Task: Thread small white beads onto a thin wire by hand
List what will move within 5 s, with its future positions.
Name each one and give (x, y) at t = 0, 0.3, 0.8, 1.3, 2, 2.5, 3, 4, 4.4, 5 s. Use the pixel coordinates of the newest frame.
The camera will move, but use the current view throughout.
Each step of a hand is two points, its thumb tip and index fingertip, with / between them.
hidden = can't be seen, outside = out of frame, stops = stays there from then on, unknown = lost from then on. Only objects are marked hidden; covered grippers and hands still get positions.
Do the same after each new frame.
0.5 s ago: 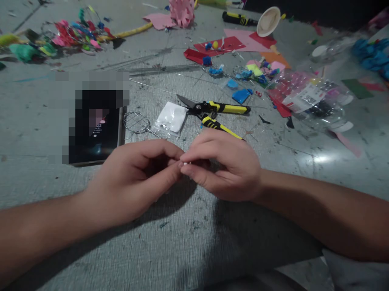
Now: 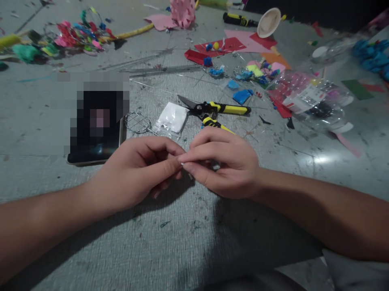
small white bead: (182, 164) (182, 165) (186, 157) (189, 150) hidden hidden hidden (189, 158) (188, 160) (189, 155)
left hand: (189, 164)/(188, 168) (187, 167)/(185, 171) (185, 180)/(177, 184) (189, 161)/(184, 167) (189, 182)/(201, 174) (184, 175)/(191, 174) (185, 175)/(192, 176) (192, 158)/(190, 161) (191, 162)/(187, 161) (194, 160)/(189, 158)
right hand: (184, 165)/(180, 165) (184, 164)/(181, 168) (179, 182)/(186, 170) (187, 150)/(188, 157) (190, 145)/(190, 156) (194, 140)/(196, 157) (193, 139)/(196, 158) (194, 166)/(200, 179) (198, 172)/(199, 174) (196, 159)/(199, 169)

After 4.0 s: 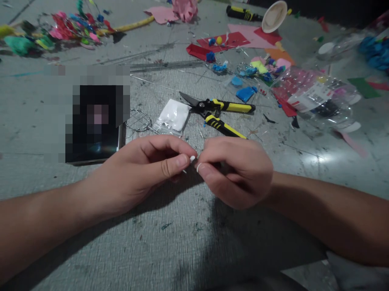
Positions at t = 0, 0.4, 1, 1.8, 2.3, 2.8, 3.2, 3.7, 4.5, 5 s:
small white bead: (193, 158) (192, 160) (192, 155) (193, 161) (194, 162) (194, 165) (196, 168) (196, 167) (194, 164) (195, 168)
left hand: (196, 158)/(193, 161) (194, 162)/(190, 162) (198, 160)/(192, 158) (198, 167)/(191, 163) (201, 171)/(189, 165) (203, 173)/(190, 171) (205, 173)/(197, 173) (205, 173)/(196, 173) (202, 174)/(192, 172) (202, 171)/(198, 167)
right hand: (198, 167)/(204, 181) (202, 174)/(203, 176) (200, 159)/(203, 170) (198, 163)/(201, 175) (201, 161)/(202, 172) (199, 166)/(208, 182) (200, 170)/(206, 185) (197, 173)/(210, 187) (194, 169)/(206, 182) (196, 173)/(205, 185)

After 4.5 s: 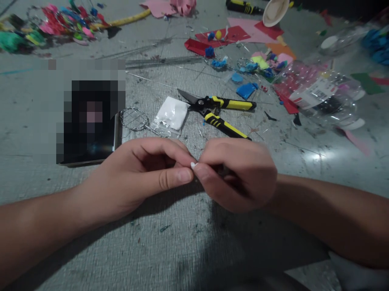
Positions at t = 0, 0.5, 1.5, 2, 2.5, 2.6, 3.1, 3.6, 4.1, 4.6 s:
left hand: (201, 175)/(191, 173) (201, 172)/(196, 168) (200, 172)/(193, 172) (197, 175)/(191, 175) (198, 174)/(198, 176) (197, 175)/(196, 177) (194, 167)/(193, 175) (194, 165)/(191, 171) (188, 183)/(198, 183) (167, 148)/(162, 151)
right hand: (192, 171)/(206, 183) (195, 175)/(204, 187) (193, 174)/(206, 186) (190, 174)/(208, 189) (190, 179)/(207, 191) (190, 180)/(205, 190) (188, 181)/(207, 189) (191, 153)/(199, 166) (204, 125)/(201, 126) (197, 125)/(197, 124)

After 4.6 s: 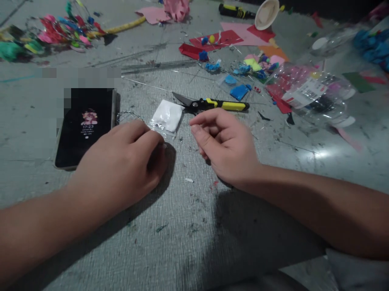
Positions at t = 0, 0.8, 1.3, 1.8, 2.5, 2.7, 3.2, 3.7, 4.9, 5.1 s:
short thin wire with white beads: hidden (177, 147) (184, 160) (178, 146) (178, 148) (175, 147) (173, 143) (173, 142) (173, 144) (174, 146)
left hand: (162, 150)/(158, 153) (173, 154)/(171, 146) (178, 166)/(179, 166) (175, 152)/(180, 150) (176, 153)/(177, 152) (174, 153)/(175, 150) (170, 148)/(175, 145) (172, 150)/(177, 145) (174, 148)/(176, 145) (177, 151)/(178, 148)
right hand: (190, 127)/(190, 126) (182, 152)/(180, 153) (194, 151)/(201, 161) (180, 146)/(181, 148) (186, 147)/(188, 153) (190, 131)/(197, 152) (170, 148)/(176, 145) (181, 143)/(171, 141) (173, 143)/(178, 138) (171, 148)/(175, 146)

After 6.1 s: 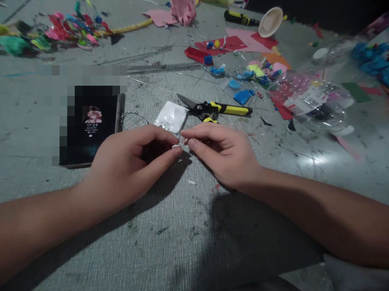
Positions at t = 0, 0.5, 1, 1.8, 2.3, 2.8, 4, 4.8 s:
left hand: (182, 151)/(181, 146) (184, 153)/(181, 147) (182, 151)/(180, 146) (181, 149)/(181, 146) (185, 151)/(182, 147) (181, 150)/(181, 146) (179, 158)/(176, 154) (170, 150)/(181, 150)
right hand: (187, 142)/(177, 139) (186, 139)/(178, 135) (179, 150)/(178, 146) (188, 143)/(176, 138) (185, 141)/(176, 139) (176, 150)/(180, 148) (183, 140)/(189, 154) (182, 146)/(187, 145)

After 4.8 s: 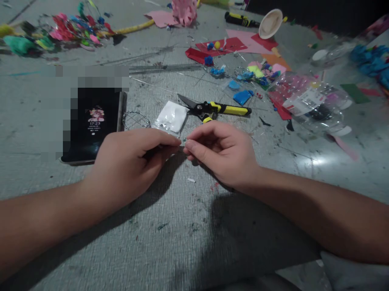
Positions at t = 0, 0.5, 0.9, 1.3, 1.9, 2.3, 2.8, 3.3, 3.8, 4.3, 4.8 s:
short thin wire with white beads: (182, 145) hidden hidden hidden hidden hidden (171, 140) (171, 140) hidden hidden hidden
small white bead: hidden (185, 150) (180, 160) (180, 160) (179, 162) (186, 151) (186, 153) (187, 155) (188, 157) stops
left hand: (170, 148)/(181, 149) (180, 152)/(183, 151) (182, 160)/(184, 164) (181, 161)/(186, 163) (182, 163)/(180, 172) (187, 159)/(182, 164) (185, 170)/(184, 176) (189, 181)/(192, 182) (190, 159)/(192, 162) (193, 157)/(193, 159) (191, 157)/(193, 155)
right hand: (182, 144)/(187, 143) (181, 153)/(183, 148) (179, 161)/(179, 161) (183, 160)/(175, 161) (179, 164)/(182, 164) (182, 158)/(186, 151) (188, 149)/(189, 154) (186, 145)/(187, 148) (202, 141)/(204, 158) (193, 163)/(203, 181) (191, 164)/(201, 180)

